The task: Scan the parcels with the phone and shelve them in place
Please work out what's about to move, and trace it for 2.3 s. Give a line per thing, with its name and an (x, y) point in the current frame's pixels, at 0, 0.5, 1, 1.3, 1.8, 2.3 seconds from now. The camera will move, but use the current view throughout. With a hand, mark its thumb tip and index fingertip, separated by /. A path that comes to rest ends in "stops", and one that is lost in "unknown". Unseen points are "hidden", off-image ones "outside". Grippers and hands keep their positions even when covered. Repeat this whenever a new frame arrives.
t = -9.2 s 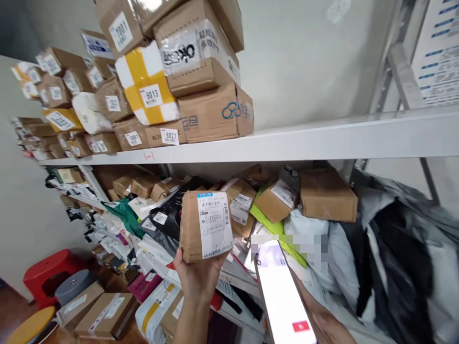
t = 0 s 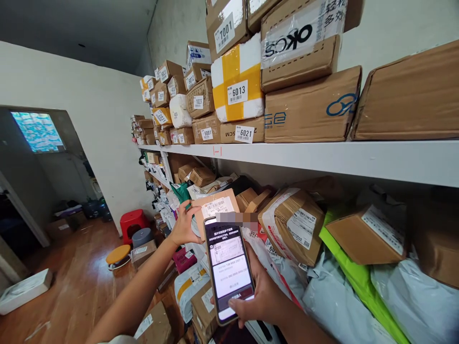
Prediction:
smartphone: (229, 268) (230, 270) (231, 273) (230, 274) (232, 274) (243, 277)
right hand: (228, 314)/(229, 247) (241, 286)/(231, 242) (232, 325)/(233, 245) (232, 328)/(229, 249) (235, 328)/(230, 249) (253, 322)/(240, 251)

